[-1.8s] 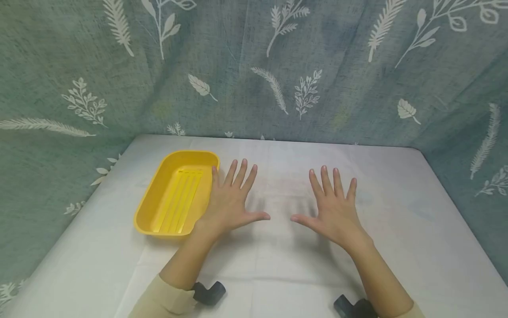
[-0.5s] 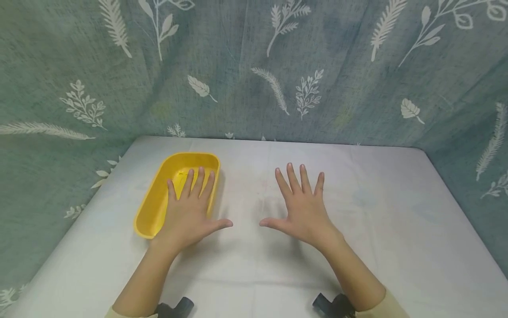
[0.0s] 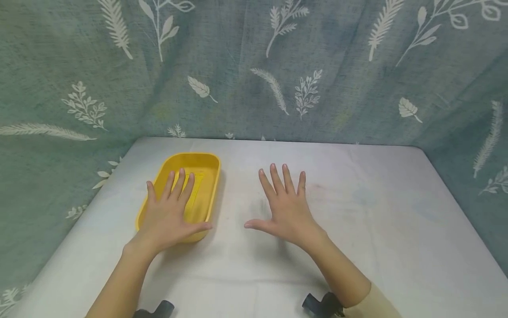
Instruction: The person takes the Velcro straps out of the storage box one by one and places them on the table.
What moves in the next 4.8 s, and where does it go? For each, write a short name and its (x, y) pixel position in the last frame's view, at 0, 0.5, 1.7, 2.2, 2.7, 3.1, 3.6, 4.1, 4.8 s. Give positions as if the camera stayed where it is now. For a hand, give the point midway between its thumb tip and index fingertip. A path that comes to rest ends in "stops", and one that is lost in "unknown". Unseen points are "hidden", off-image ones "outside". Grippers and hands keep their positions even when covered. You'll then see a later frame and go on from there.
yellow plastic storage box: (180, 196) (180, 196) (180, 196) (181, 197) (184, 196) (186, 195) (193, 193) (199, 193) (213, 193)
yellow Velcro strap: (171, 203) (171, 203) (171, 203) (172, 203) (175, 202) (176, 203) (182, 201) (188, 200) (201, 201)
yellow Velcro strap: (178, 203) (178, 203) (178, 203) (178, 204) (181, 203) (183, 203) (189, 201) (195, 200) (207, 200)
left hand: (193, 199) (171, 205) (144, 203) (144, 204) (146, 205) (149, 204) (157, 204) (163, 204) (178, 204)
right hand: (244, 197) (226, 201) (199, 201) (196, 204) (195, 205) (198, 203) (206, 202) (211, 203) (227, 204)

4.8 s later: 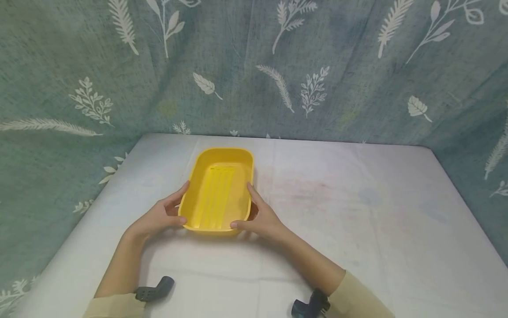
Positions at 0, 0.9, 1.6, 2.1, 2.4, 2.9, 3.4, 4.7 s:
yellow plastic storage box: (217, 191) (233, 192) (245, 193) (251, 196) (254, 196) (263, 196) (271, 198) (291, 205)
yellow Velcro strap: (205, 198) (220, 199) (230, 201) (236, 200) (239, 200) (246, 202) (253, 204) (269, 210)
yellow Velcro strap: (211, 198) (226, 199) (236, 201) (242, 200) (246, 200) (253, 202) (260, 203) (276, 211)
left hand: (182, 201) (198, 202) (209, 203) (215, 203) (218, 204) (226, 205) (235, 206) (253, 213)
right hand: (231, 202) (247, 203) (258, 205) (265, 207) (269, 208) (277, 208) (286, 210) (306, 220)

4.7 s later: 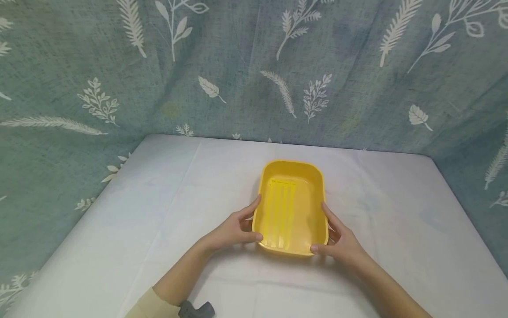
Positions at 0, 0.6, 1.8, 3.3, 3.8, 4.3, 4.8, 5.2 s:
right hand: (306, 223) (313, 231) (312, 211) (277, 173) (268, 183) (267, 191) (267, 193) (267, 185)

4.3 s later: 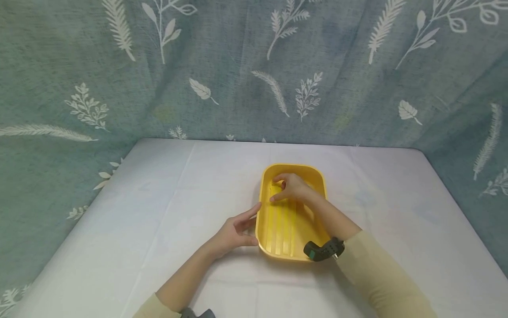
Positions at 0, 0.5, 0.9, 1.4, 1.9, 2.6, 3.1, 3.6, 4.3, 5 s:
yellow Velcro strap: (271, 218) (271, 217) (269, 209) (272, 199) (278, 192) (284, 182) (301, 171) (315, 177) (345, 191) (342, 207)
right hand: (263, 191) (262, 193) (262, 185) (265, 173) (266, 163) (273, 161) (291, 151) (305, 157) (335, 172) (329, 191)

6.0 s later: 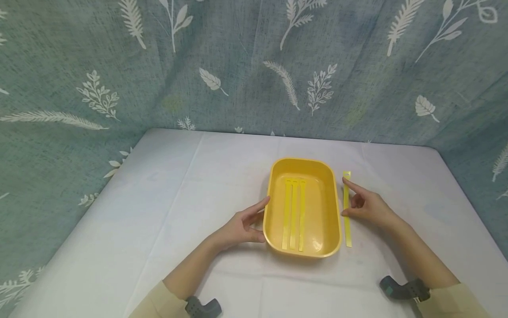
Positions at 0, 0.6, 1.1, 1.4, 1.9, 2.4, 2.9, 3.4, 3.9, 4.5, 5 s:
yellow Velcro strap: (346, 208) (345, 211) (344, 211) (342, 189) stops
right hand: (331, 196) (332, 201) (330, 200) (331, 195) (331, 182) (322, 168) (299, 160) (277, 175) (279, 186) (272, 189) (271, 191)

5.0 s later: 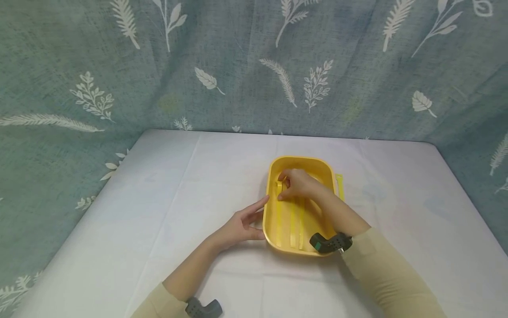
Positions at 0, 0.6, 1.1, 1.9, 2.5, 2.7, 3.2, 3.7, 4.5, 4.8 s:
yellow Velcro strap: (279, 212) (275, 196) (277, 189) (278, 182) (291, 171) (297, 168) (314, 164) (335, 167) (364, 196) (366, 210)
right hand: (269, 190) (267, 178) (266, 162) (267, 161) (281, 154) (287, 150) (303, 147) (322, 149) (348, 177) (348, 191)

